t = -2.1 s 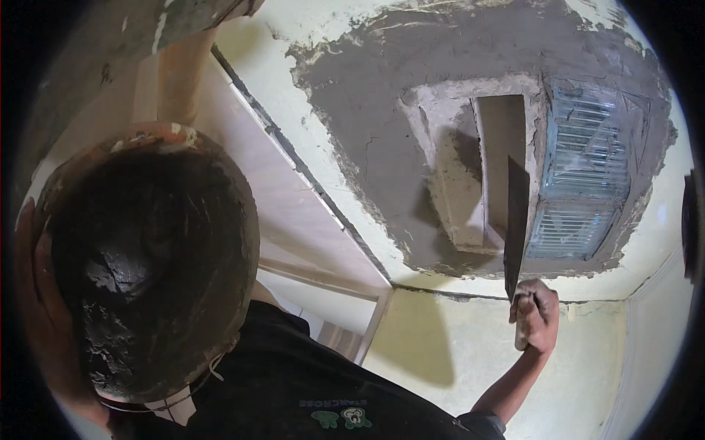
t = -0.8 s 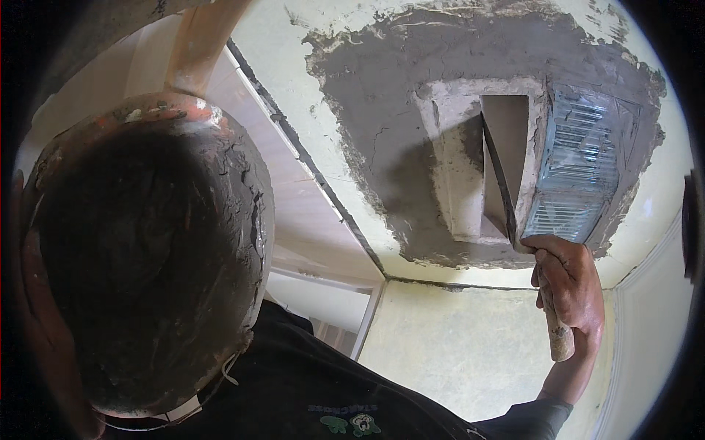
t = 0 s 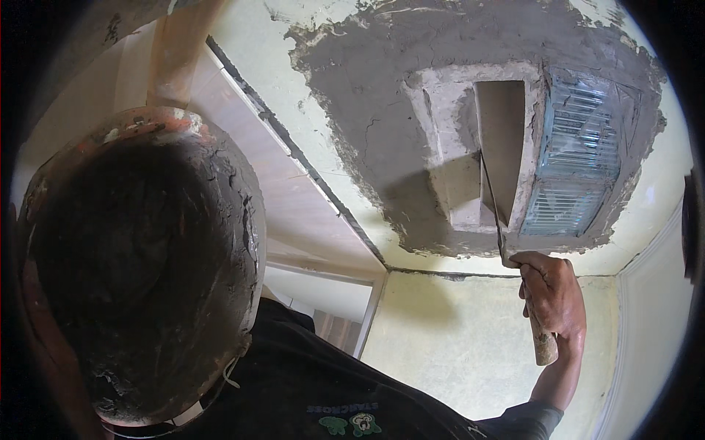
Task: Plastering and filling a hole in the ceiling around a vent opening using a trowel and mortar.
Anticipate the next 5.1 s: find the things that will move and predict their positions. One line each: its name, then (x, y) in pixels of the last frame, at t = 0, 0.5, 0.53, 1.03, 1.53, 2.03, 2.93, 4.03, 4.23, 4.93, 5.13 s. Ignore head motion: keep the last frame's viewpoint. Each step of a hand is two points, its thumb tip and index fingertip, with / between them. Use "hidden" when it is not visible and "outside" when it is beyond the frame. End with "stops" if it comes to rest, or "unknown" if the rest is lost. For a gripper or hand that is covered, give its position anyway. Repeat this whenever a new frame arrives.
trowel with wooden handle: (504, 251) (508, 235) (508, 235) (493, 254) (489, 263) (417, 214) (415, 201) (285, 248) (257, 259) (446, 230) (476, 184)
right hand: (530, 269)/(517, 268) (535, 254)/(519, 246) (535, 254)/(518, 247) (517, 275)/(505, 273) (505, 292)/(498, 287) (406, 276)/(408, 279) (401, 265)/(405, 271) (339, 308)/(332, 294) (307, 294)/(299, 286) (445, 281)/(457, 266) (468, 253)/(485, 241)

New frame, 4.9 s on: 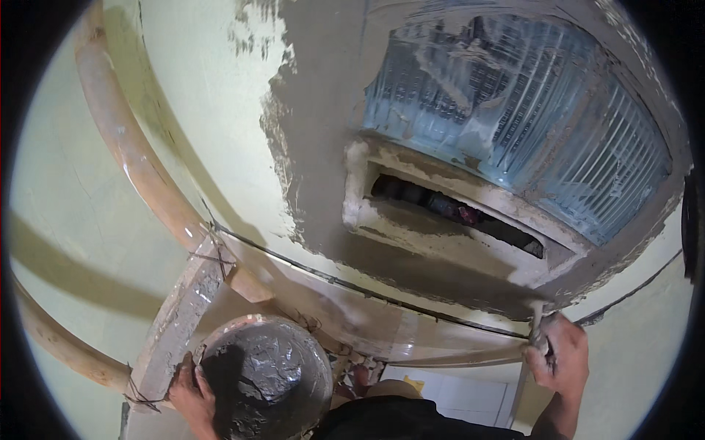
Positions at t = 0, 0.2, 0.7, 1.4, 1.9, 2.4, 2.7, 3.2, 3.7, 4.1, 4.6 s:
trowel with wooden handle: (507, 299) (500, 238) (484, 215) (478, 205) (474, 203) (474, 203) (473, 203) (474, 203) (476, 210) (479, 211) (490, 220)
right hand: (524, 355)/(534, 333) (528, 319)/(543, 294) (520, 283)/(532, 262) (508, 275)/(521, 254) (510, 274)/(521, 255) (511, 273)/(521, 253) (511, 272)/(521, 251) (512, 274)/(524, 253) (518, 278)/(532, 259) (522, 278)/(538, 264) (537, 285)/(549, 268)

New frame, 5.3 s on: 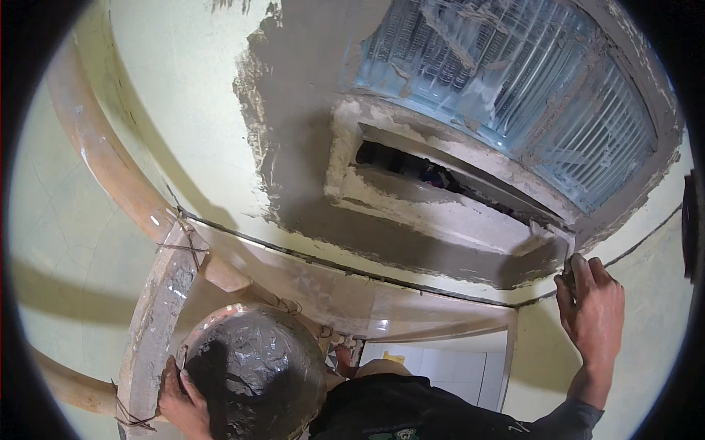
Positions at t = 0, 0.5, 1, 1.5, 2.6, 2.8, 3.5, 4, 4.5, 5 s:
trowel with wooden handle: (523, 214) (361, 332) (285, 370) (308, 371) stops
right hand: (562, 286)/(574, 266) (411, 355)/(408, 339) (331, 385)/(319, 373) (435, 218)/(403, 142) (415, 201)/(369, 138) (409, 197)/(371, 151) (414, 185)/(380, 149) (414, 177)/(387, 144) (433, 184)/(411, 152) (419, 193)/(391, 146)

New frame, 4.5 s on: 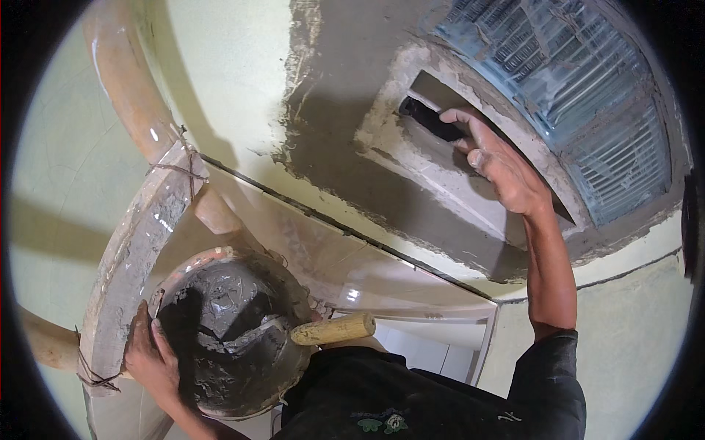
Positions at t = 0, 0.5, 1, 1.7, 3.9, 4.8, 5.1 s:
right hand: (474, 156)/(451, 121) (464, 159)/(437, 109) (472, 165)/(452, 107) (456, 295)/(468, 238) (445, 163)/(434, 95) (465, 167)/(448, 106) (493, 185)/(485, 129)

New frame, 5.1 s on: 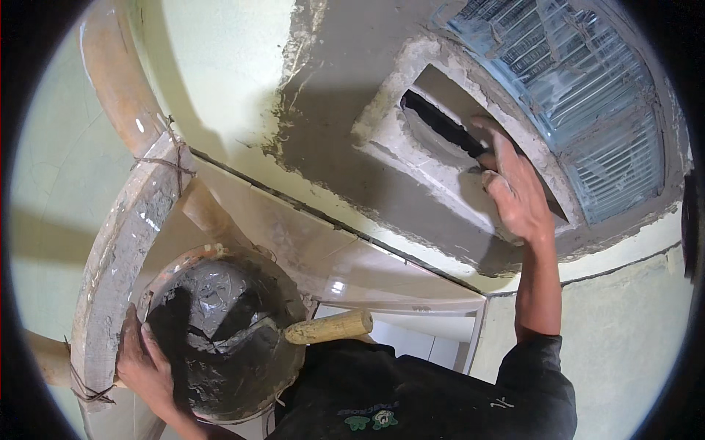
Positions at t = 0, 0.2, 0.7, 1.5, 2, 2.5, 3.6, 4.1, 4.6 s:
right hand: (490, 182)/(483, 126) (486, 188)/(486, 128) (447, 221)/(460, 156) (438, 209)/(433, 143) (435, 202)/(427, 131) (434, 150)/(438, 91) (405, 115)/(429, 80) (394, 131)/(428, 80) (413, 122)/(429, 77)

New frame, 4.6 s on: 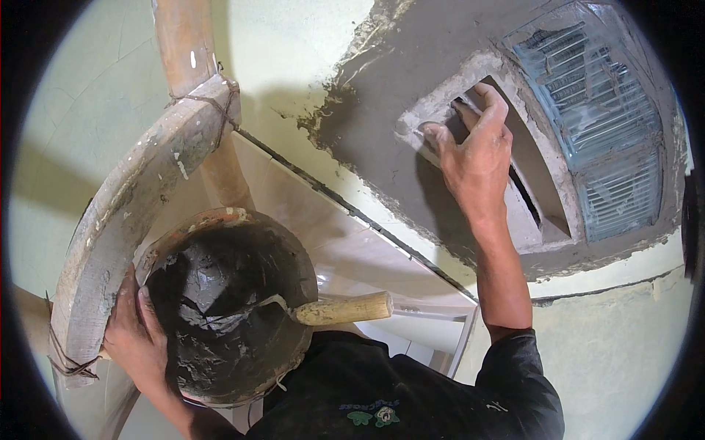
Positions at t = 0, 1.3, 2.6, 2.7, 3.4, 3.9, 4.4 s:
right hand: (455, 123)/(480, 87) (444, 135)/(483, 89) (475, 175)/(498, 126) (467, 171)/(487, 125) (429, 184)/(470, 124) (450, 208)/(452, 150) (483, 230)/(487, 176)

